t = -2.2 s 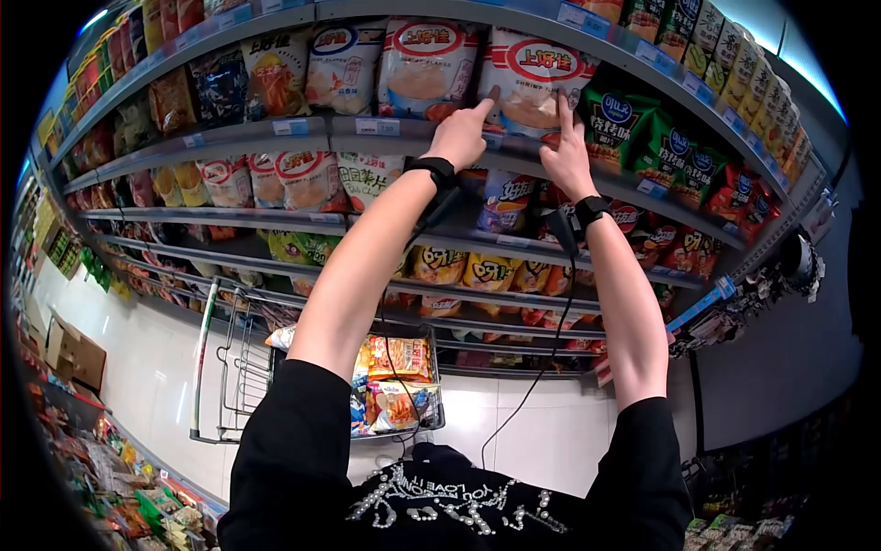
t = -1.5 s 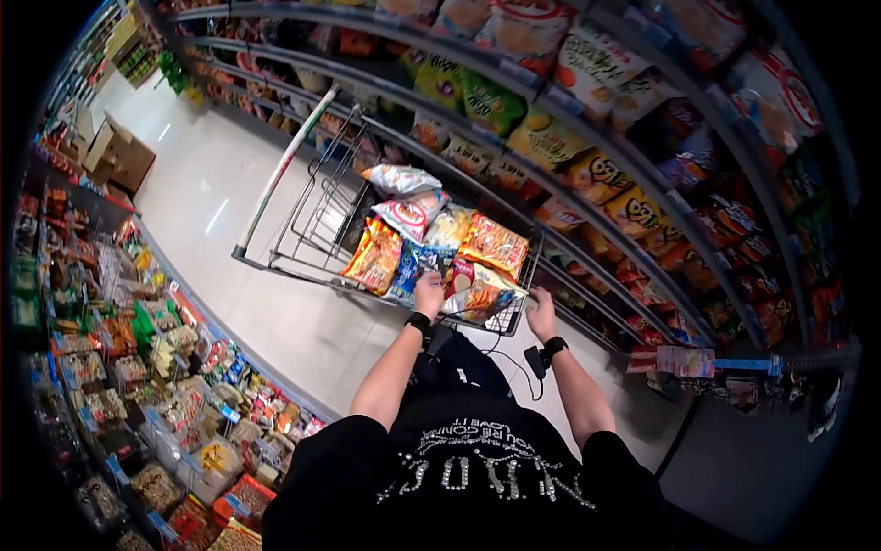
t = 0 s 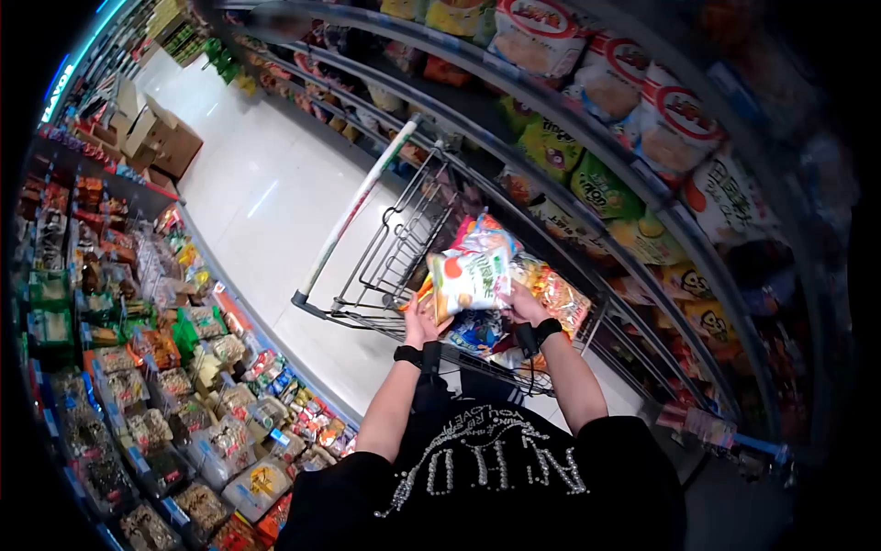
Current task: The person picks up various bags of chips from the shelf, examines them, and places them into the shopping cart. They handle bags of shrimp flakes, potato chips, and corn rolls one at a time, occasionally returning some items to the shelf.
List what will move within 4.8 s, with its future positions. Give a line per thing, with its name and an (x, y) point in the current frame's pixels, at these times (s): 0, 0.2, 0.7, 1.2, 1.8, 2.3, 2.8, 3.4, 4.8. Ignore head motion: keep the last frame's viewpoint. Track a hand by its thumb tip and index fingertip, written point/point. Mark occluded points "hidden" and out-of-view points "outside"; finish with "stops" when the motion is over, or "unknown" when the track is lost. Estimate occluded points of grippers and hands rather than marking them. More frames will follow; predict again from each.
white and green potato chips bag: (469, 280) (481, 314) (516, 349) (498, 349) (494, 342) (494, 343) (516, 348) (643, 337) (758, 271)
left hand: (415, 290)/(436, 291) (455, 304)/(463, 299) (475, 343)/(491, 340) (449, 342)/(469, 339) (449, 336)/(465, 333) (453, 337)/(464, 334) (472, 338)/(485, 335) (611, 333)/(604, 301) (682, 302)/(684, 280)
right hand: (496, 292)/(493, 279) (521, 305)/(516, 298) (542, 344)/(546, 331) (521, 340)/(525, 327) (516, 334)/(521, 323) (516, 334)/(521, 325) (539, 344)/(544, 332) (636, 357)/(661, 342) (681, 321)/(704, 307)

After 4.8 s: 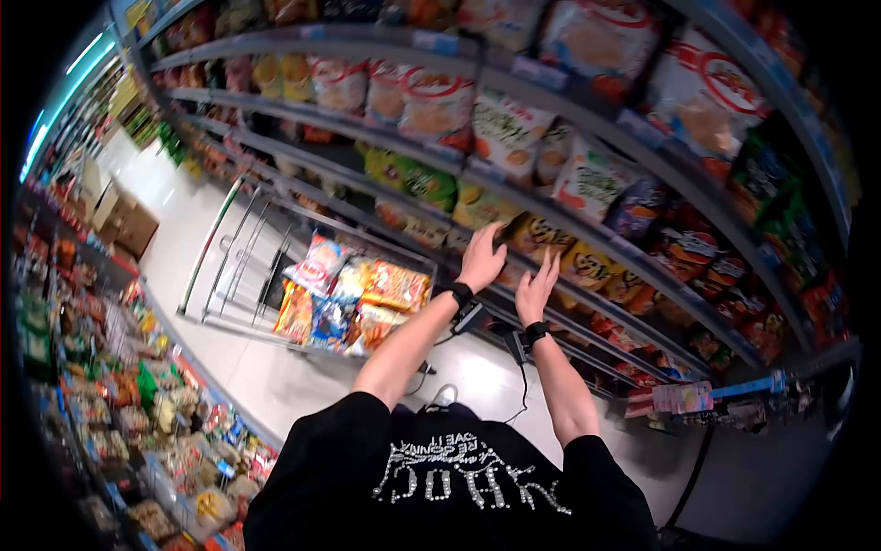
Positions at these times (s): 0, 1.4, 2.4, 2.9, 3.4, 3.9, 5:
white and red shrimp flakes bag: (318, 264) (307, 260) (377, 290) (403, 271) (421, 304) (427, 317) (434, 317)
left hand: (504, 242)/(500, 222) (303, 276)/(303, 278) (345, 270)/(351, 269) (401, 284)/(407, 277) (405, 320)/(411, 301) (405, 304)/(412, 304) (408, 306)/(416, 307)
right hand: (531, 269)/(550, 245) (397, 311)/(397, 308) (409, 297)/(409, 291) (419, 303)/(429, 287) (439, 311)/(442, 304) (441, 327)/(446, 317) (450, 328)/(450, 321)

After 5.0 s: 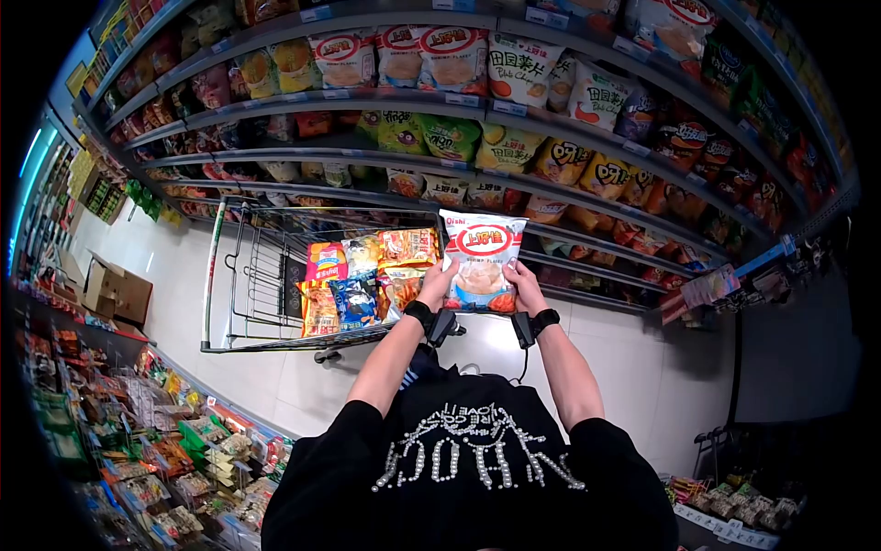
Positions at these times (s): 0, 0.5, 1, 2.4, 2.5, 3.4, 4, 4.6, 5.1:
white and red shrimp flakes bag: (480, 260) (482, 255) (496, 211) outside stops
left hand: (456, 255)/(461, 255) (457, 250)/(462, 251) (495, 233)/(475, 196) outside (570, 3)/outside (403, 273)/(401, 268) (351, 311)/(355, 308) (353, 307)/(337, 305) (347, 289)/(338, 288)
right hand: (504, 263)/(500, 257) (506, 259)/(502, 252) (520, 213)/(516, 208) (610, 5)/outside (610, 7)/outside (489, 259)/(485, 250) (425, 277)/(425, 269) (381, 269)/(382, 263) (387, 261)/(387, 256)

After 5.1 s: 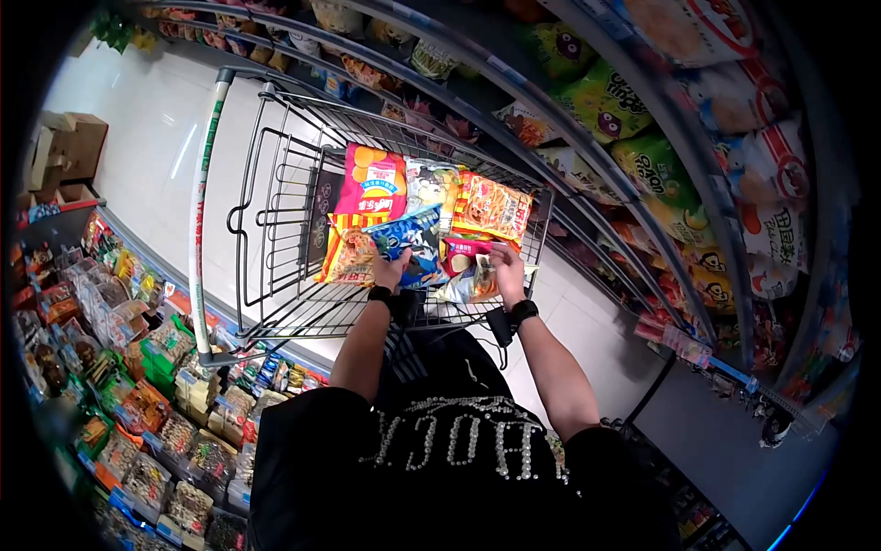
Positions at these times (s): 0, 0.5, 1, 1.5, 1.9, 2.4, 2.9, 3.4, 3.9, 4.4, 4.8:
blue snack bag: (410, 247) (484, 251) (534, 313) (577, 325) (587, 337) (579, 335) (570, 323) (566, 318) (567, 315) (569, 318) (601, 289)
left hand: (413, 251)/(395, 237) (454, 254)/(467, 251) (494, 297)/(495, 286) (555, 344)/(562, 331) (556, 367)/(556, 350) (540, 357)/(544, 345) (523, 335)/(532, 328) (518, 331)/(530, 327) (519, 328)/(528, 326) (529, 334)/(527, 326) (608, 366)/(604, 311)
right hand: (493, 256)/(492, 243) (500, 289)/(508, 263) (565, 353)/(568, 329) (628, 368)/(606, 346) (646, 371)/(636, 347) (638, 361)/(629, 341) (632, 350)/(621, 335) (633, 350)/(619, 334) (633, 349)/(620, 332) (633, 348)/(620, 335) (676, 353)/(669, 324)

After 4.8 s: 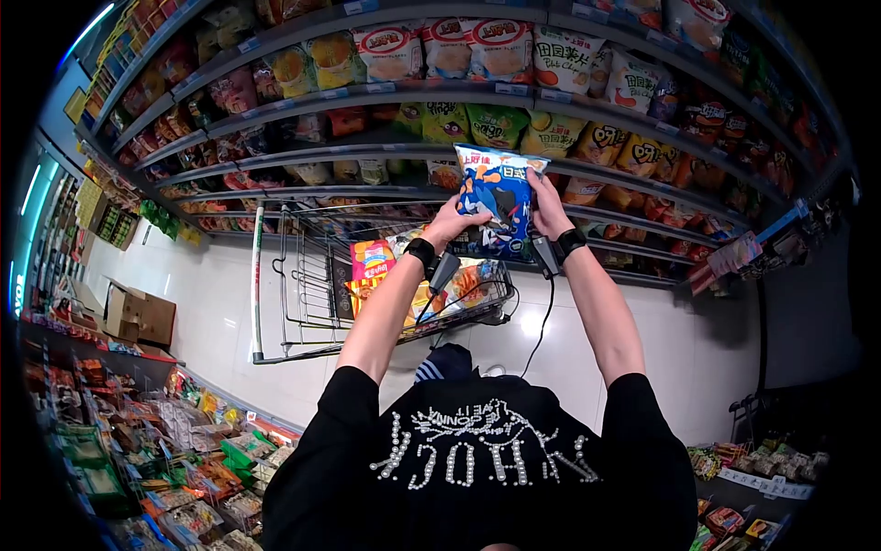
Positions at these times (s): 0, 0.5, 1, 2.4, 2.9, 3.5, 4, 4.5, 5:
blue snack bag: (494, 201) (402, 74) outside hidden hidden hidden outside stops
cream and orange cheese corn rolls bag: (468, 284) (468, 284) (468, 284) (468, 284) (454, 292) (454, 281) (446, 216) (458, 209) (462, 229)
left hand: (489, 213)/(473, 195) (396, 80)/(359, 65) outside (392, 226)/(395, 223) (392, 260)/(397, 261) (380, 260)/(386, 260) (403, 190)/(411, 191) (406, 188)/(413, 183) (403, 214)/(408, 209)
right hand: (531, 166)/(523, 165) (422, 91)/(440, 42) outside (452, 230)/(456, 224) (449, 250)/(453, 235) (450, 239)/(451, 234) (443, 212)/(446, 210) (441, 188)/(448, 183) (430, 209)/(439, 204)

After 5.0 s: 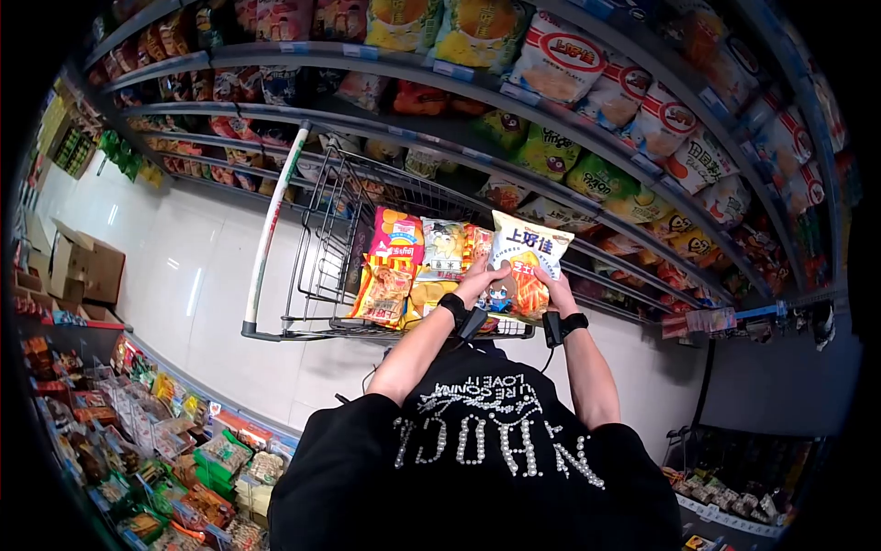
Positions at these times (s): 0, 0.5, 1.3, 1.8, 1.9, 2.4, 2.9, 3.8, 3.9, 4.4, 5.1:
cream and orange cheese corn rolls bag: (522, 266) (520, 272) (513, 274) (509, 266) (510, 256) (521, 227) (688, 114) (714, 33) (716, 33) (717, 40) hidden
left hand: (509, 266)/(500, 250) (500, 262)/(502, 261) (489, 261)/(492, 267) (479, 253)/(486, 258) (480, 243)/(486, 250) (489, 209)/(501, 213) (686, 132)/(687, 65) (679, 34)/(718, 9) (684, 39)/(717, 10) (663, 82)/(679, 55) (329, 236)/(323, 219)
right hand: (536, 265)/(537, 256) (539, 269)/(537, 263) (548, 266)/(533, 263) (550, 264)/(535, 258) (549, 261)/(537, 253) (560, 236)/(547, 227) (704, 146)/(737, 141) (719, 68)/(739, 34) (717, 72)/(739, 40) (695, 85)/(715, 62) (460, 325)/(463, 318)

